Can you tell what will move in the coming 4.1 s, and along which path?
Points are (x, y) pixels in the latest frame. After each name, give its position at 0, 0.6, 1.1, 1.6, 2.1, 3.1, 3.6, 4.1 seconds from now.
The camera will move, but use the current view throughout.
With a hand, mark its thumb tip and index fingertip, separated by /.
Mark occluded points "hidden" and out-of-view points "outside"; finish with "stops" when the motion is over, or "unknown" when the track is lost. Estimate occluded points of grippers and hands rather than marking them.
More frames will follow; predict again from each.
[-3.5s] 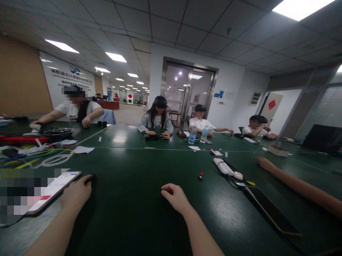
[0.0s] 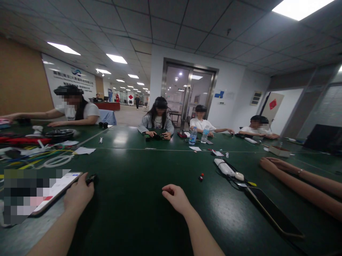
small black holder: (91, 178) (148, 200) stops
small silver metal piece: (94, 177) (155, 199) (168, 180) (173, 177) (173, 177) (173, 177) (171, 178) (164, 185)
left hand: (96, 179)/(91, 173) (147, 207)/(152, 187) (147, 207)/(153, 192) (147, 205)/(153, 195) stops
right hand: (164, 193)/(162, 190) (154, 209)/(153, 200) (167, 182)/(166, 180) (174, 178)/(173, 175) (174, 177)/(173, 176) (174, 178)/(173, 175) (172, 179)/(170, 178) (164, 187)/(163, 184)

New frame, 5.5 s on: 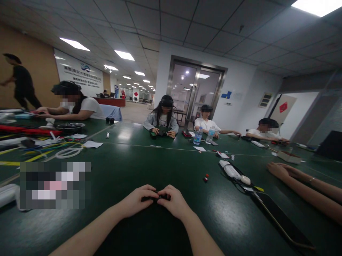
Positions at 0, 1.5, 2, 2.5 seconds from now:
small black holder: (153, 197) hidden (99, 174) (98, 174)
right hand: (159, 202)/(156, 196) (169, 191)/(166, 188) stops

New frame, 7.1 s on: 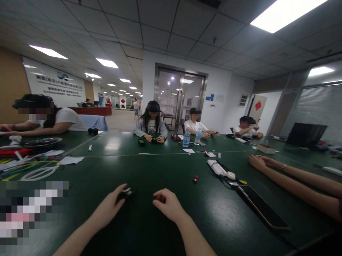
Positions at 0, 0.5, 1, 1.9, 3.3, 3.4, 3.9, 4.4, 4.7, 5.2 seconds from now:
small black holder: (125, 194) (141, 207) (141, 208) (142, 206) (143, 207) (144, 207) (142, 206) (141, 206) (140, 208) (108, 192)
small silver metal piece: (128, 191) (148, 205) (148, 206) (169, 179) (169, 179) (170, 179) (169, 181) (148, 199) (133, 194) (113, 188)
left hand: (120, 199)/(123, 185) (141, 213)/(146, 195) (141, 213)/(146, 195) (140, 213)/(146, 197) (140, 213)/(147, 202) (141, 213)/(148, 202) (140, 211)/(146, 198) (140, 213)/(146, 197) (140, 214)/(148, 204) (108, 196)/(115, 190)
right hand: (154, 203)/(153, 196) (148, 215)/(146, 206) (148, 211)/(148, 204) (169, 181)/(169, 177) (170, 181)/(170, 178) (170, 181)/(169, 178) (170, 181)/(169, 179) (149, 206)/(148, 199) (148, 213)/(145, 207) (157, 199)/(156, 193)

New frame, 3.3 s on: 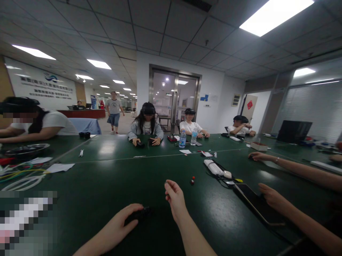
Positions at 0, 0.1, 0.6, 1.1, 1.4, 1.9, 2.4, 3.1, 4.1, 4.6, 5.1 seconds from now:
small black holder: (139, 214) (139, 214) (138, 213) (136, 213) (135, 216) (101, 200) (64, 205) (65, 204) hidden hidden (117, 199)
small silver metal piece: (166, 183) (166, 183) (166, 184) (144, 205) (127, 201) (106, 196) hidden hidden hidden hidden (121, 196)
left hand: (136, 221)/(143, 208) (136, 221)/(144, 208) (136, 219)/(142, 204) (136, 221)/(142, 203) (135, 222)/(144, 211) (100, 205)/(108, 198) (64, 205)/(62, 202) (62, 206)/(62, 201) unknown
right hand: (166, 185)/(166, 181) (166, 184)/(166, 181) (167, 184)/(166, 183) (145, 213)/(144, 205) (144, 221)/(141, 214) (153, 204)/(152, 198) (152, 207)/(151, 202) (152, 207)/(151, 202) (153, 207)/(151, 202) (153, 207)/(151, 202) (152, 206)/(150, 198)

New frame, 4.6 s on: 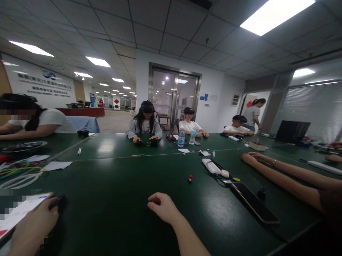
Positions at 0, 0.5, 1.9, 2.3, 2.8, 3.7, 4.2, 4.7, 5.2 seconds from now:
small black holder: hidden (114, 197) (137, 212) (135, 211) (136, 213) stops
small silver metal piece: hidden (118, 194) (165, 181) (165, 182) (165, 184) (167, 184) (167, 184) (145, 197) hidden
right hand: (150, 205)/(148, 201) (149, 204)/(148, 196) (166, 181)/(168, 178) (166, 182)/(168, 179) (168, 181)/(167, 181) (171, 180)/(168, 180) (169, 181)/(167, 183) (149, 200)/(150, 191) (142, 217)/(139, 212)

